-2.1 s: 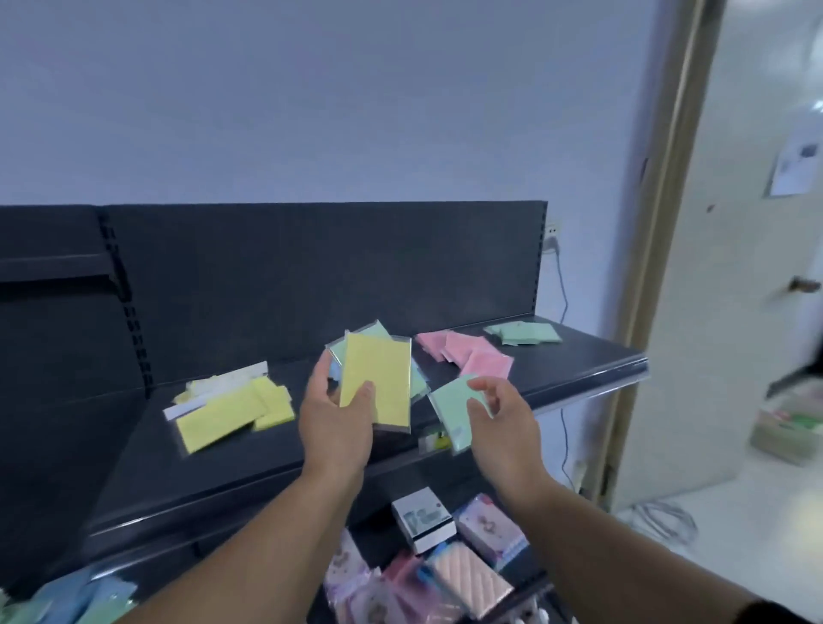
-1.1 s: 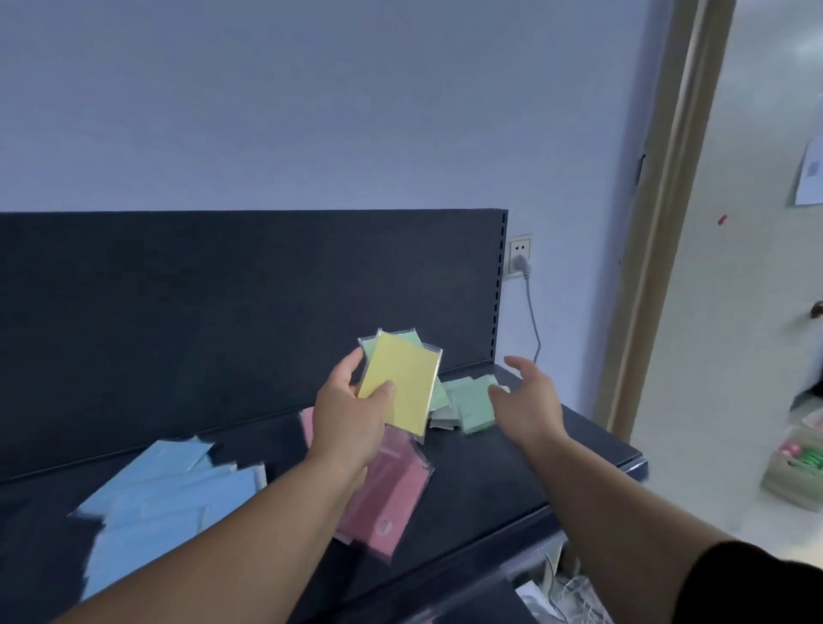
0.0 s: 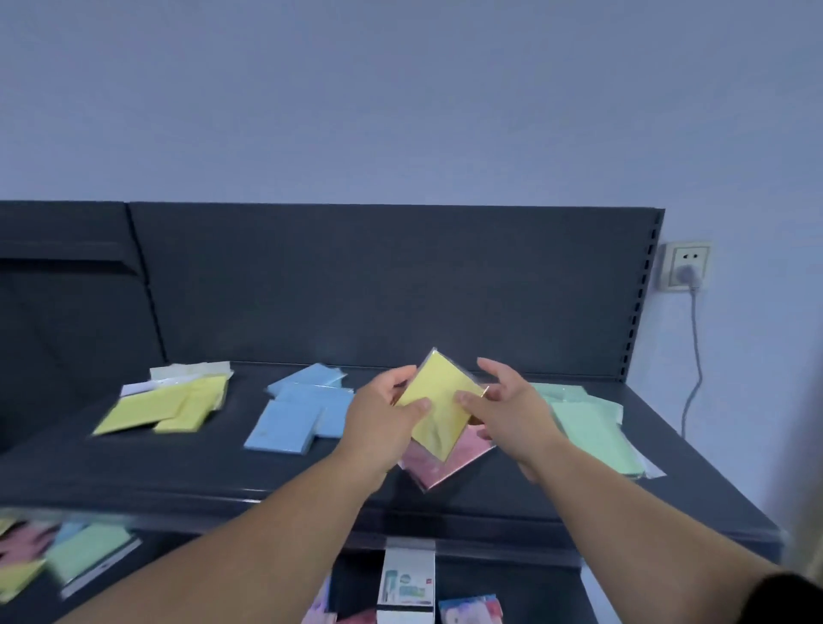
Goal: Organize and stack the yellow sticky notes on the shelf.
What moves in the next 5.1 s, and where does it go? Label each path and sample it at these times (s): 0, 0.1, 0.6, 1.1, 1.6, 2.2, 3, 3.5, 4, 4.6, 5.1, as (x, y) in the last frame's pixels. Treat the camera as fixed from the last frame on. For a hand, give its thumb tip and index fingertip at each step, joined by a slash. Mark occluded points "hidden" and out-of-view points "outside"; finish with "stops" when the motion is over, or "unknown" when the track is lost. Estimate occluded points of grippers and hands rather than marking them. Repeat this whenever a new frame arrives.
large yellow sticky note pack: (440, 404) (401, 408) (202, 401) (196, 423) stops
yellow sticky note pack with white label: hidden hidden outside outside outside outside outside outside outside outside (13, 506)
green sticky note pack with hang tab: (87, 551) (87, 551) (87, 551) (87, 551) (87, 551) (87, 551) (87, 551) (84, 551) (24, 542) outside (1, 514)
left hand: (427, 404)/(421, 371) (379, 404)/(372, 373) (14, 438)/(8, 406) outside outside outside (15, 539)/(22, 502) outside/(11, 533) outside outside outside
right hand: (458, 391)/(471, 361) (417, 395)/(417, 377) (189, 404)/(217, 388) outside outside outside/(36, 501) (42, 558)/(102, 515) (39, 578)/(108, 513) outside/(49, 505) (38, 520)/(86, 491) (104, 520)/(131, 492)

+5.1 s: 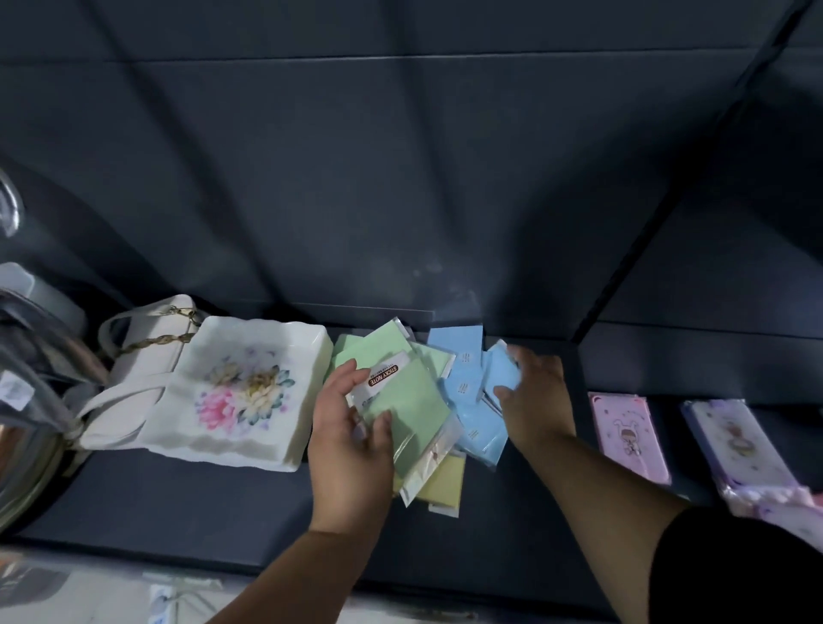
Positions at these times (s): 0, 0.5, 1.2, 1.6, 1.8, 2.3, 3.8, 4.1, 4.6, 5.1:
yellow sticky note pack with white label: (382, 382) (395, 343) hidden hidden hidden hidden hidden hidden hidden outside
green sticky note pack with hang tab: (410, 412) (429, 392) hidden hidden hidden hidden hidden hidden hidden hidden
left hand: (384, 412)/(377, 370) (399, 385)/(383, 340) unknown
right hand: (501, 390)/(508, 346) (529, 389)/(533, 361) unknown

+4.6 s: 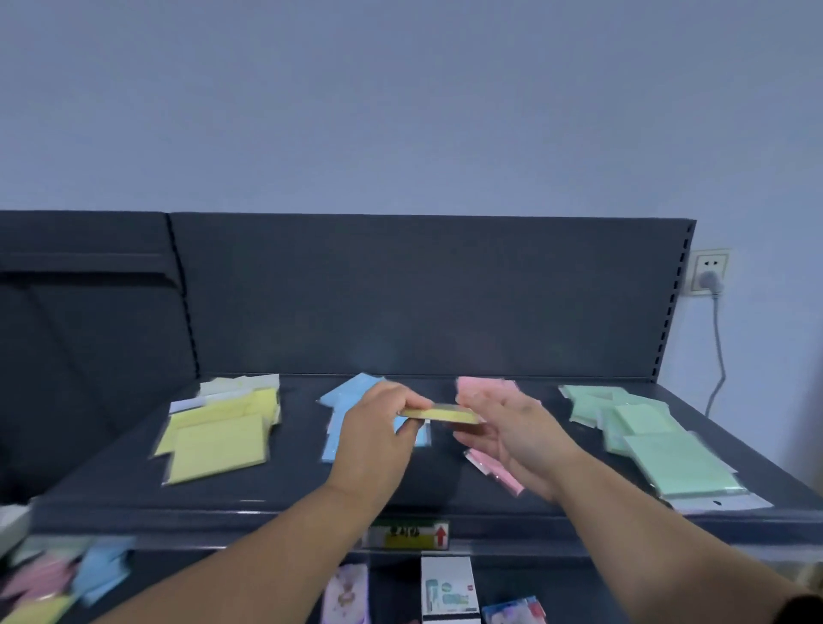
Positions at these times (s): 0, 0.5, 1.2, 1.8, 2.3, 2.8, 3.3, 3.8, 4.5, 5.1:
yellow sticky note pack with white label: (441, 414) (255, 421) (250, 448) stops
stack of green sticky note packs: (54, 531) (54, 531) (54, 531) (54, 531) (54, 531) (54, 531) (54, 531) (71, 523) (41, 535) (25, 524)
small green sticky note pack: (80, 541) (80, 541) (80, 541) (80, 541) (80, 541) (80, 541) (80, 541) (78, 538) (95, 525) (48, 542)
left hand: (417, 422)/(431, 413) (217, 448)/(201, 410) outside outside outside outside (36, 532)/(42, 492) (59, 538)/(69, 496) (34, 526)/(27, 518) (30, 539)/(26, 508)
right hand: (461, 397)/(453, 397) (245, 429)/(248, 391) outside outside outside/(6, 526) (1, 556)/(60, 511) (52, 546)/(101, 506) (54, 547)/(105, 505) (71, 547)/(117, 512) (79, 568)/(134, 527)

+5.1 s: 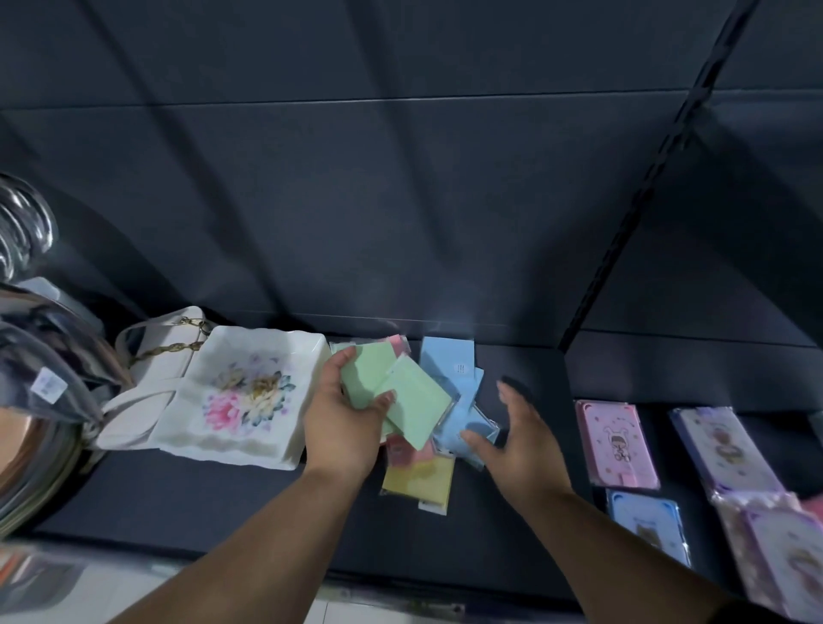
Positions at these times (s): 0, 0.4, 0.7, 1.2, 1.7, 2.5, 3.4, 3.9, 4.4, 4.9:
stack of green sticky note packs: (368, 373) (356, 384) (339, 381) (334, 349) hidden hidden hidden hidden hidden hidden
small green sticky note pack: (414, 400) (404, 413) (389, 408) (411, 392) hidden hidden hidden hidden hidden hidden
small blue sticky note pack: (471, 431) (462, 428) (460, 433) (483, 393) hidden hidden hidden hidden hidden hidden
left hand: (388, 395)/(361, 352) (377, 409)/(338, 359) (357, 405)/(313, 352) (375, 379)/(297, 290) unknown
right hand: (463, 432)/(498, 376) (459, 446)/(471, 397) (454, 451)/(473, 401) (486, 422)/(513, 373) unknown

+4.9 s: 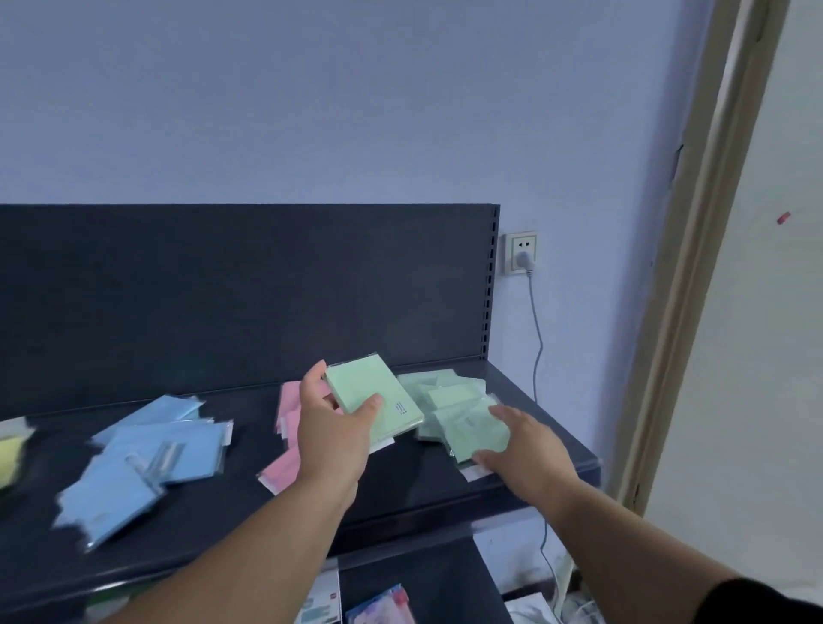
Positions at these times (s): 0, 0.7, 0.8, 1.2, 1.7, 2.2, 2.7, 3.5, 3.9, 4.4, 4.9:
stack of green sticky note packs: (375, 399) (470, 415) (474, 426) (474, 426) hidden hidden hidden hidden hidden hidden hidden
left hand: (376, 397)/(326, 360) (447, 389)/(417, 361) (441, 397)/(409, 366) (300, 438)/(247, 393) outside unknown
right hand: (476, 448)/(492, 400) (466, 456)/(485, 388) (462, 458)/(479, 396) (339, 469)/(367, 398) outside unknown

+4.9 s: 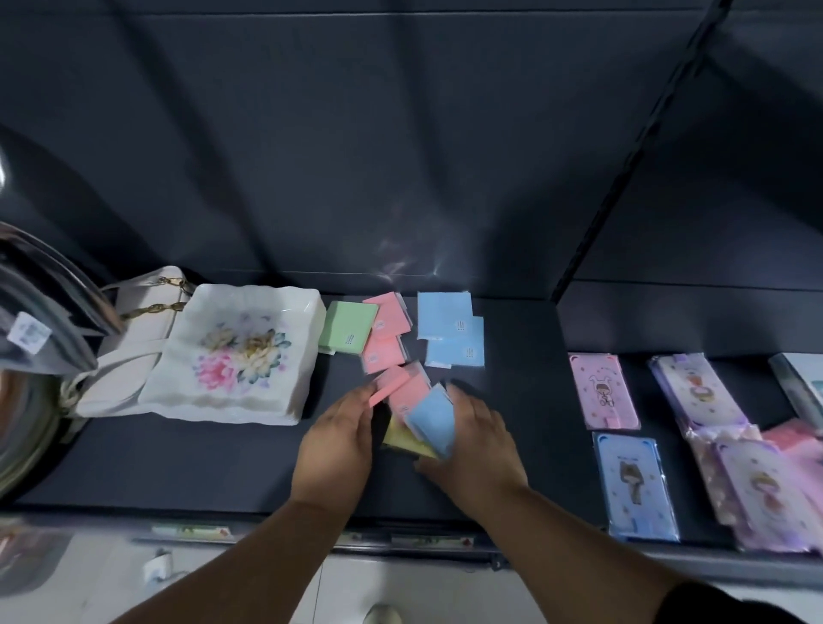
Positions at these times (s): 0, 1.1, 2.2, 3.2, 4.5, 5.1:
pink sticky note pack: (390, 383) (469, 307) hidden hidden outside outside
light blue sticky note pack: (433, 418) (550, 365) hidden hidden hidden hidden
small yellow sticky note pack: (408, 437) (486, 365) hidden hidden hidden outside
small pink sticky note pack: (410, 392) (448, 480) hidden hidden hidden hidden
left hand: (363, 408)/(374, 384) (388, 345)/(437, 295) unknown
right hand: (417, 456)/(449, 375) (524, 419)/(567, 281) unknown

